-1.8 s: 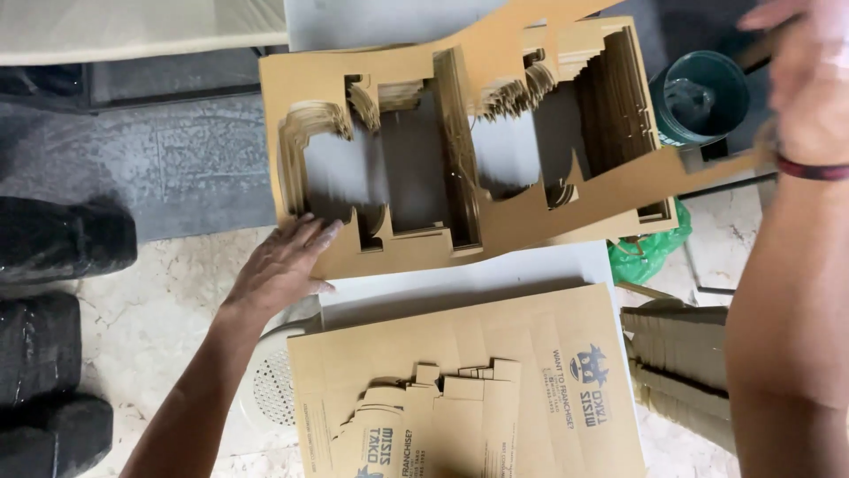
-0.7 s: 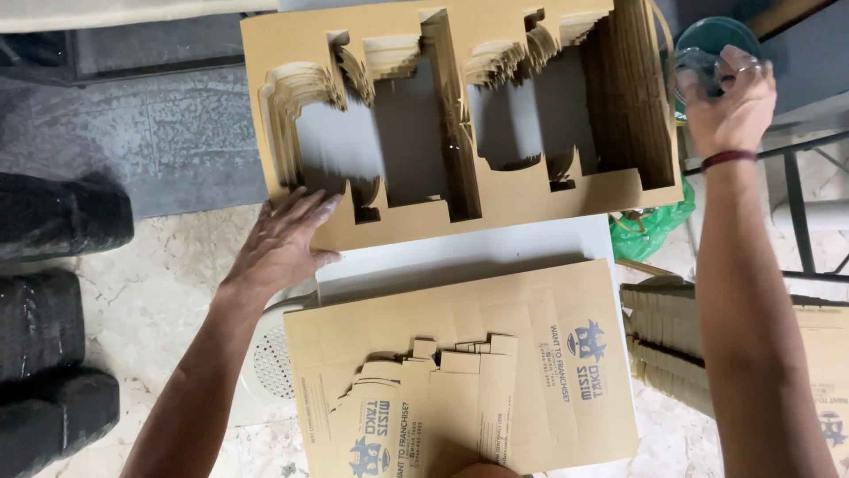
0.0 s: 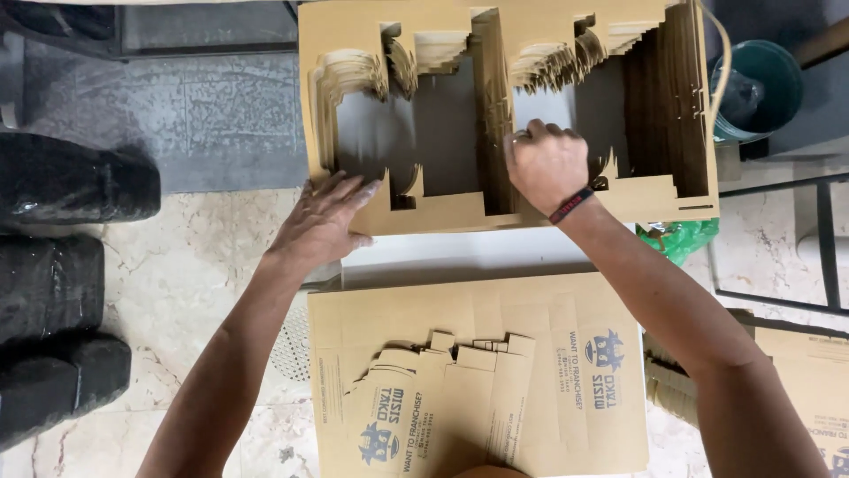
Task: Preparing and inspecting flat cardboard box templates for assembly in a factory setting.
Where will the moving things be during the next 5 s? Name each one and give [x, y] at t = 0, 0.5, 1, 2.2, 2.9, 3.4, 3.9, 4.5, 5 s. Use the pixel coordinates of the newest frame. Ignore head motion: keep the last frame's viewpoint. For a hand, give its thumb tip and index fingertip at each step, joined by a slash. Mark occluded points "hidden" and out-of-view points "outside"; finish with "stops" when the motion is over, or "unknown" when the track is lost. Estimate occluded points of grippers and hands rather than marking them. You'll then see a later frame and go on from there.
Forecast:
cardboard offcut frame with cut-out holes: [501, 113] [502, 116] [497, 121] [518, 150] stops
bundle of die-cut box templates: [444, 409] [444, 409] [444, 409] [447, 422] outside [463, 429] [536, 412] [842, 424] [791, 382]
left hand: [368, 241]/[377, 185] [372, 249]/[376, 182] [377, 244]/[375, 169] [464, 395]/[463, 339] [393, 466]/[390, 417] [401, 428]/[379, 363] [454, 417]/[444, 377] [785, 452]/[767, 412] [751, 423]/[731, 384]
right hand: [515, 144]/[523, 150] [512, 151]/[534, 128] [630, 222]/[636, 172] outside outside outside outside/[623, 458] outside outside

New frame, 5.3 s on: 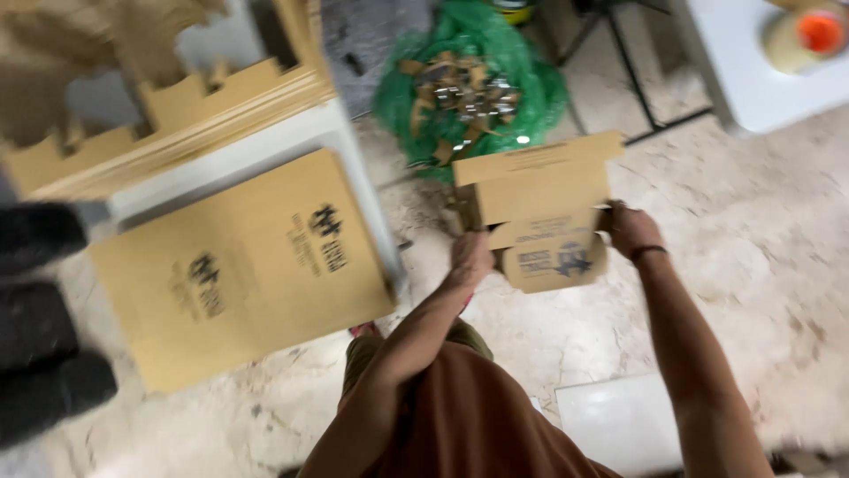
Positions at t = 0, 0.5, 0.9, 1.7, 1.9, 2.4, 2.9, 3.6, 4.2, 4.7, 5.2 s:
batch of printed rectangular cardboard sheets: [245, 268] [245, 268] [244, 272] [232, 273] [236, 271] [234, 270] [231, 272] [215, 284] [234, 301] [245, 308] [236, 305]
left hand: [487, 250]/[488, 243] [289, 290]/[271, 276] [133, 345]/[137, 340] [160, 342]/[153, 336] [163, 343]/[155, 337] [161, 342]/[154, 337] [159, 342]/[152, 336] [145, 381]/[135, 385] [190, 369]/[210, 368] [199, 400]/[194, 400] [277, 322]/[235, 293]
right hand: [611, 224]/[611, 206] [549, 243]/[560, 234] [390, 279]/[396, 280] [362, 289]/[385, 292] [369, 290]/[394, 286] [373, 290]/[398, 285] [369, 288]/[395, 283] [330, 295]/[340, 291] [345, 323]/[364, 309] [340, 330]/[360, 322] [351, 317]/[373, 316]

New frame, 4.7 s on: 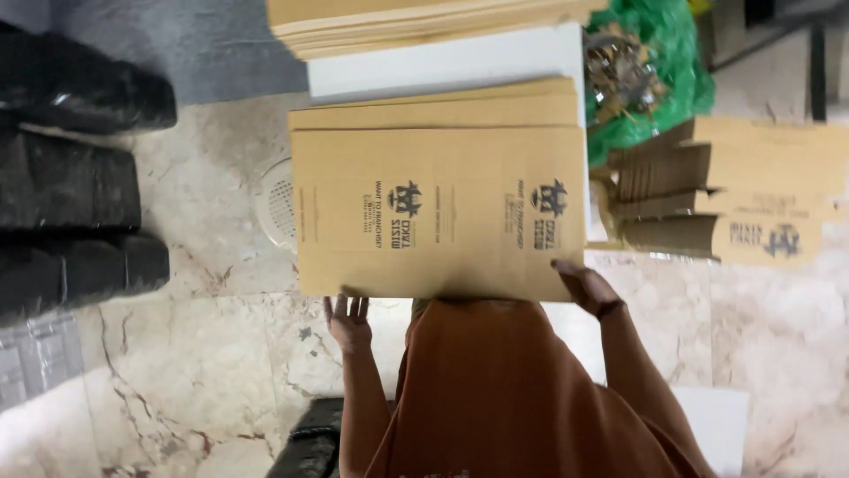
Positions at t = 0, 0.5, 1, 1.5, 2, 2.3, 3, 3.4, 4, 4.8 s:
batch of printed rectangular cardboard sheets: [438, 212] [425, 208] [420, 206] [426, 199] [429, 207] [432, 204] [435, 198] [439, 207] [433, 213] [436, 215]
left hand: [340, 297]/[326, 297] [481, 232]/[449, 191] [525, 220]/[513, 175] [512, 230]/[525, 176] [527, 240]/[543, 197] [520, 228]/[539, 201] [523, 233]/[540, 194] [514, 192]/[519, 161] [390, 183]/[387, 143] [378, 205]/[390, 150]
right hand: [552, 254]/[548, 255] [543, 247]/[551, 254] [544, 242]/[550, 252] [539, 252]/[546, 255] [555, 153]/[558, 180] [540, 156]/[542, 171] [538, 145]/[545, 170] [576, 245]/[601, 254] [511, 289]/[506, 282] [499, 271]/[508, 274]

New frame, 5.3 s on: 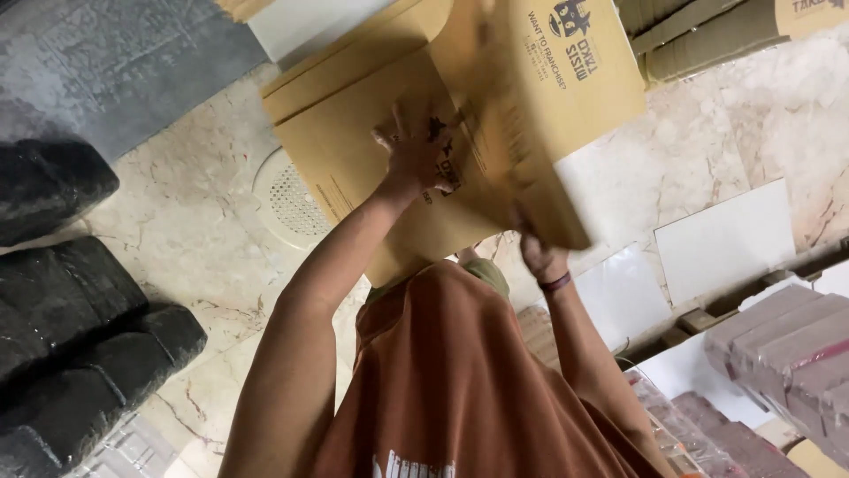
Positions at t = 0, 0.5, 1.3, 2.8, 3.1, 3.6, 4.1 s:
batch of printed rectangular cardboard sheets: [458, 153] [396, 164] [479, 135] [500, 123] [492, 119] [496, 113] [493, 110]
left hand: [427, 171]/[443, 117] [338, 229]/[340, 222] [494, 155]/[525, 119] [514, 196]/[555, 155] [517, 177]/[551, 132] [566, 144]/[568, 91] [557, 146]/[568, 82]
right hand: [514, 207]/[520, 191] [453, 247]/[425, 222] [558, 171]/[545, 170] [530, 196]/[522, 221] [560, 168]/[537, 180] [571, 152]/[542, 166] [568, 150]/[551, 158]

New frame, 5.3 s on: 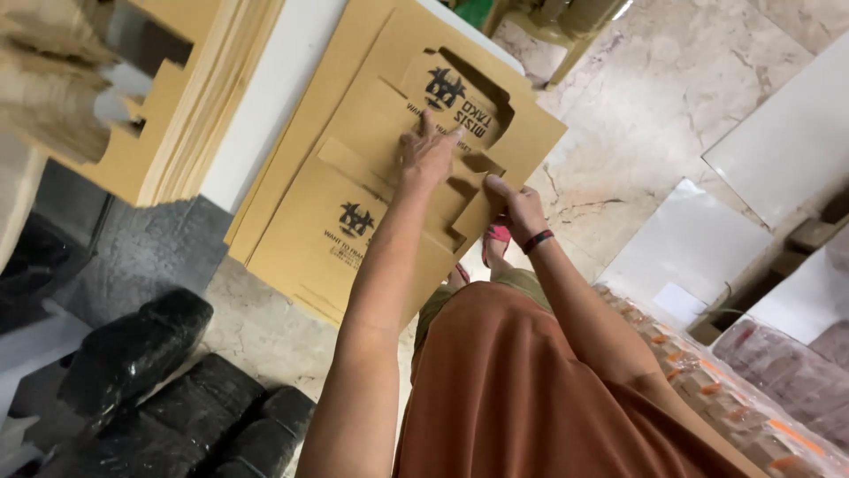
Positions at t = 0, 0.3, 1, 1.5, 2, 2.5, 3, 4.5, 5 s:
batch of printed rectangular cardboard sheets: [398, 173] [394, 173] [387, 203] [388, 204] [371, 216] [400, 201] [387, 215] stops
left hand: [441, 160]/[453, 125] [342, 177]/[298, 147] [283, 241]/[265, 220] [277, 301]/[294, 297] [309, 316]/[314, 307] [335, 352]/[337, 339] [368, 333]/[376, 274] [384, 324]/[397, 279] [385, 311]/[390, 258]
right hand: [483, 176]/[490, 186] [464, 239]/[469, 245] [371, 333]/[379, 328] [384, 335]/[387, 337] [377, 345]/[388, 353] [401, 338]/[407, 335] [398, 335]/[400, 333] [381, 324]/[395, 344] [394, 316]/[394, 330]

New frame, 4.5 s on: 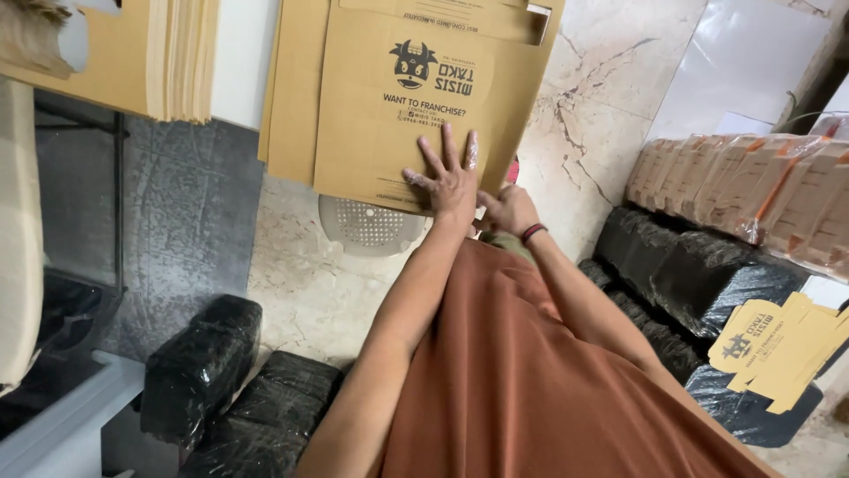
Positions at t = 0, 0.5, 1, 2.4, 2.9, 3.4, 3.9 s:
batch of printed rectangular cardboard sheets: [438, 53] [437, 43] [438, 36] [433, 32] [433, 38] [437, 30] [441, 34]
left hand: [468, 198]/[471, 133] [467, 178]/[457, 108] [460, 178]/[458, 105] [479, 131]/[459, 60] [481, 122]/[462, 59] [486, 124]/[461, 56] [466, 125]/[474, 72]
right hand: [466, 195]/[485, 218] [483, 171]/[484, 194] [487, 161]/[482, 185] [491, 118]/[482, 146] [502, 115]/[493, 141] [486, 113]/[492, 133] [486, 85]/[496, 101]

